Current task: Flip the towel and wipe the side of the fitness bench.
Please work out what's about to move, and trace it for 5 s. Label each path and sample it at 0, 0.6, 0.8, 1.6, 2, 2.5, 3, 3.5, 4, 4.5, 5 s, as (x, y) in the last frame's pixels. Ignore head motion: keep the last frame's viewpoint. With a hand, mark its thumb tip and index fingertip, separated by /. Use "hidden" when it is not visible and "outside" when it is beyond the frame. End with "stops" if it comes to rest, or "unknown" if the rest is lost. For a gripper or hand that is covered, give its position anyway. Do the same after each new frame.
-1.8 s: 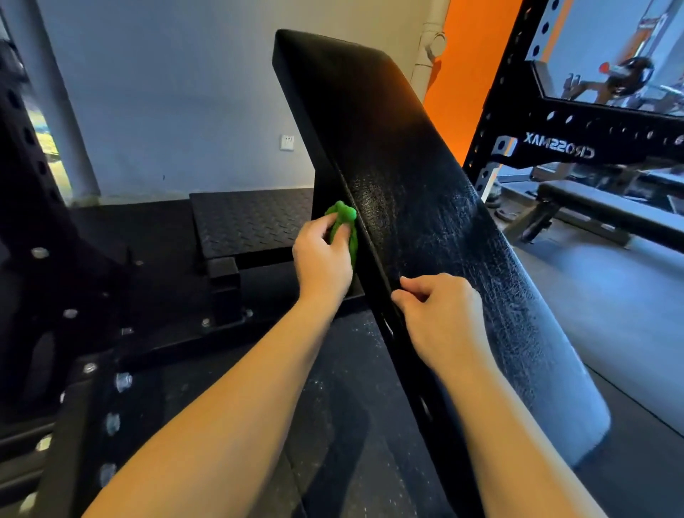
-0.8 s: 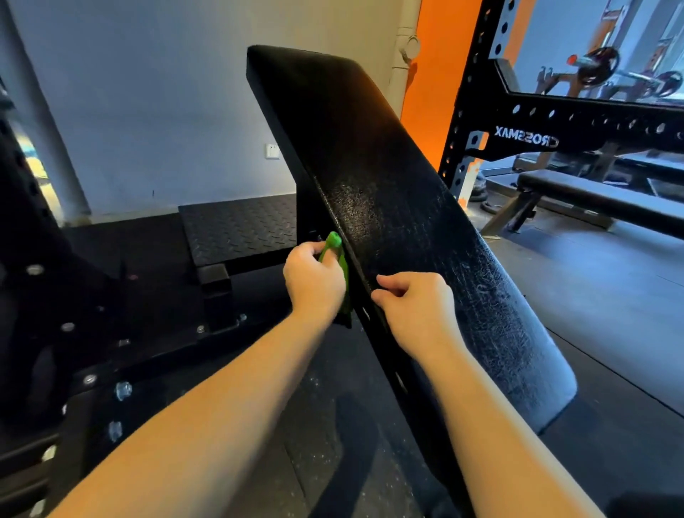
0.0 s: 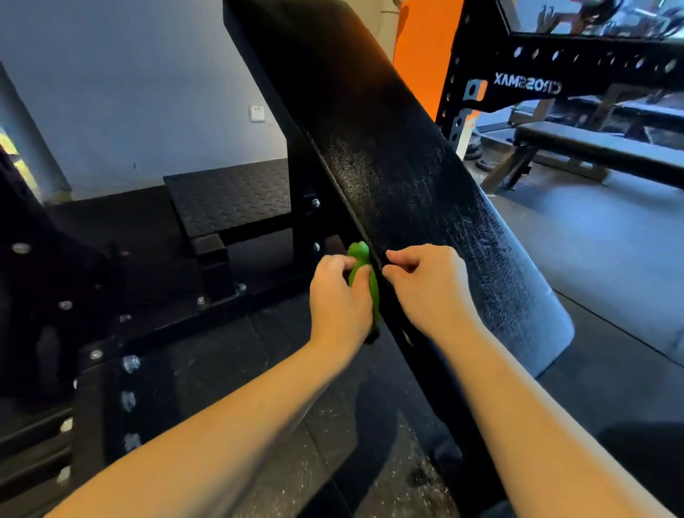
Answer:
green towel: (364, 278) (399, 349) (427, 395) (386, 338) (362, 268) (362, 274) (365, 292) (367, 294) (363, 293) (355, 288) (412, 368)
left hand: (360, 268)/(360, 275) (406, 309)/(422, 317) (424, 342)/(438, 373) (382, 327)/(372, 338) (365, 273)/(365, 254) (366, 266)/(354, 248) (357, 272)/(360, 270) (356, 275)/(368, 280) (354, 275)/(367, 276) (346, 274)/(356, 282) (406, 352)/(412, 347)
right hand: (389, 264)/(389, 249) (407, 349)/(408, 309) (440, 378)/(442, 374) (444, 364)/(433, 340) (453, 366)/(453, 344) stops

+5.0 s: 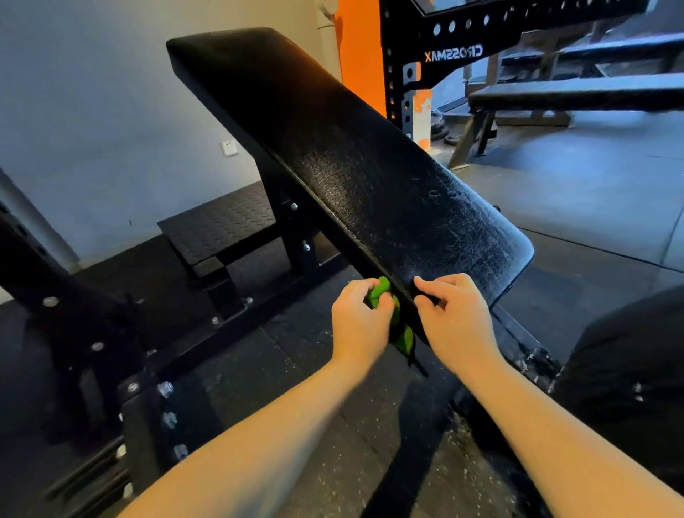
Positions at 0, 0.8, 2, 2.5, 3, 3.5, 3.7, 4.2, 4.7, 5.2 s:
green towel: (391, 305) (353, 269) (370, 281) (356, 264) (439, 372) (432, 380) (439, 362) (405, 326) (493, 335) (441, 317)
left hand: (383, 294)/(387, 288) (347, 259)/(350, 257) (358, 270)/(359, 271) (344, 257)/(350, 261) (432, 358)/(429, 360) (414, 363)/(429, 360) (395, 335)/(411, 334) (385, 270)/(372, 272) (392, 273)/(373, 273) (402, 283)/(375, 276)
right hand: (420, 292)/(416, 272) (437, 309)/(435, 288) (437, 305)/(435, 286) (436, 308)/(433, 288) (447, 310)/(437, 292) (428, 361)/(436, 363) (435, 358)/(442, 351) (427, 347)/(413, 321) (506, 348)/(493, 331) (454, 328)/(440, 311)

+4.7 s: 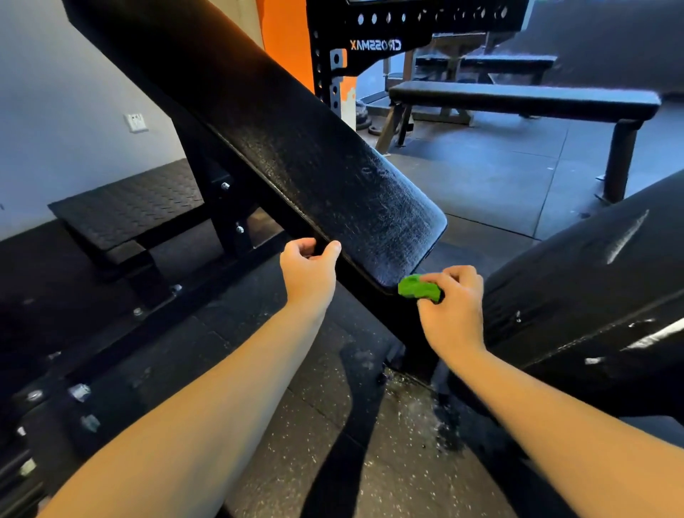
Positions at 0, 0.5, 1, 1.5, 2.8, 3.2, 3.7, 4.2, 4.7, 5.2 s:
green towel: (419, 288) (377, 277) (394, 304) (398, 325) (422, 485) (401, 472) (407, 453) (403, 465) (397, 395) (522, 236)
left hand: (334, 240)/(316, 242) (343, 249)/(318, 245) (363, 259)/(327, 249) (360, 261)/(322, 253) (420, 467)/(410, 464) (405, 444)/(406, 439) (389, 450)/(390, 431) (381, 460)/(375, 453) (396, 374)/(385, 359) (524, 209)/(505, 200)
right hand: (429, 298)/(419, 285) (389, 285)/(376, 272) (397, 297)/(389, 306) (407, 311)/(400, 317) (425, 448)/(432, 439) (424, 490)/(413, 484) (429, 458)/(437, 419) (426, 476)/(424, 479) (426, 393)/(422, 398) (594, 216)/(557, 201)

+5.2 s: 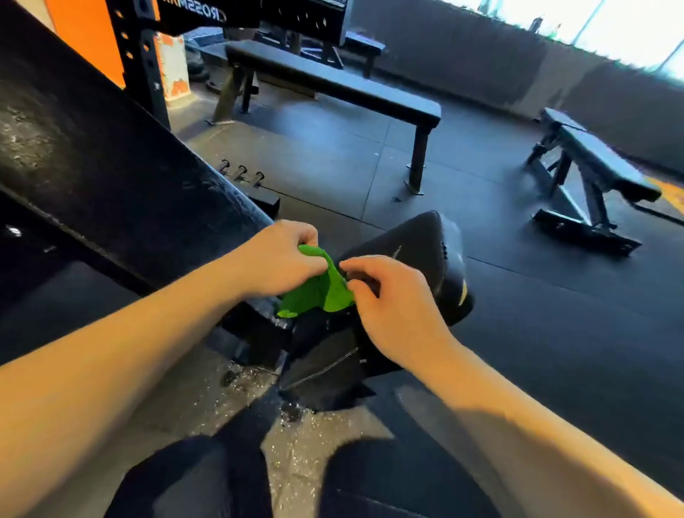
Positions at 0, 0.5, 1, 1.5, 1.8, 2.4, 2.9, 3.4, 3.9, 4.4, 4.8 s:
green towel: (317, 287) (419, 242) (421, 265) (425, 242) (426, 233) (388, 250) (398, 246) (421, 250) (407, 276) (364, 316) (389, 304)
left hand: (320, 262)/(304, 260) (423, 252)/(409, 250) (428, 268)/(426, 247) (429, 236)/(429, 230) (429, 220)/(425, 220) (390, 243)/(392, 240) (397, 246)/(402, 233) (424, 246)/(422, 240) (414, 263)/(419, 263) (365, 311)/(369, 304) (388, 298)/(393, 290)
right hand: (358, 277)/(338, 263) (456, 274)/(454, 247) (454, 277)/(458, 248) (462, 272)/(463, 244) (450, 271)/(459, 245) (445, 273)/(459, 246) (447, 272)/(459, 247) (447, 273)/(459, 248) (450, 270)/(460, 246) (445, 275)/(460, 250) (455, 274)/(457, 252)

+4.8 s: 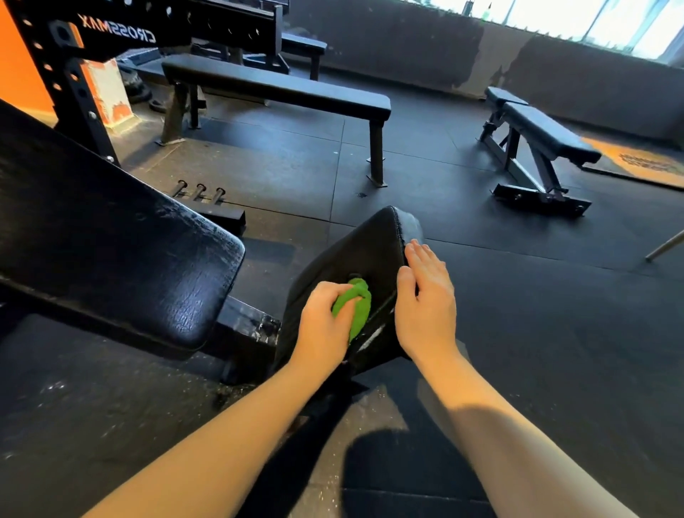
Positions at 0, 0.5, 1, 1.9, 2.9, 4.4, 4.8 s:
green towel: (356, 305) (369, 260) (331, 266) (354, 235) (323, 310) (279, 348) (287, 335)
left hand: (354, 300)/(358, 292) (367, 252)/(371, 244) (329, 260)/(329, 260) (352, 229)/(355, 224) (317, 312)/(319, 302) (278, 348)/(278, 342) (284, 338)/(285, 330)
right hand: (410, 267)/(410, 245) (392, 227)/(389, 220) (393, 232)/(395, 211) (393, 233)/(395, 208) (383, 278)/(389, 248) (348, 304)/(353, 289) (351, 304)/(354, 291)

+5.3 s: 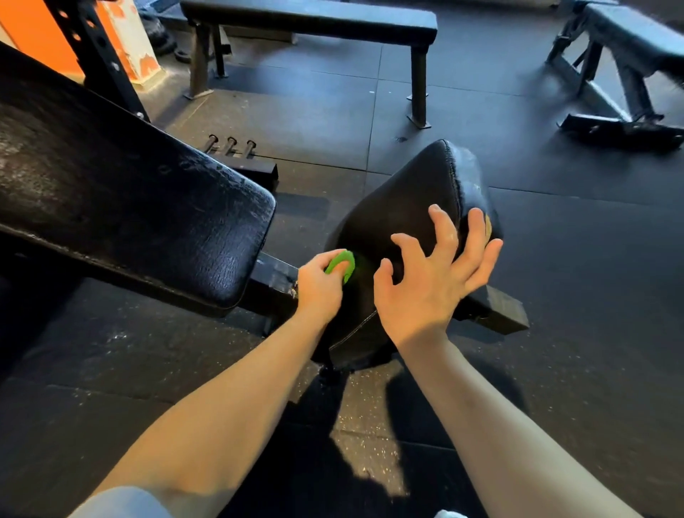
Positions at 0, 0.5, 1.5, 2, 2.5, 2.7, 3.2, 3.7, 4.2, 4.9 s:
green towel: (343, 265) (329, 260) (346, 217) (339, 216) (330, 233) (322, 260) (317, 343) (380, 284) (568, 216) (457, 141)
left hand: (343, 263)/(344, 252) (328, 257)/(333, 253) (346, 220)/(346, 212) (339, 220)/(346, 213) (328, 241)/(331, 233) (320, 269)/(322, 259) (308, 347)/(317, 331) (386, 263)/(379, 254) (480, 219)/(476, 203) (471, 224)/(456, 211)
right hand: (395, 257)/(399, 244) (394, 256)/(398, 245) (396, 257)/(399, 243) (397, 257)/(399, 247) (395, 259)/(400, 251) (400, 254)/(402, 250) (392, 262)/(394, 257) (419, 274)/(409, 251) (574, 213)/(581, 192) (456, 137)/(455, 140)

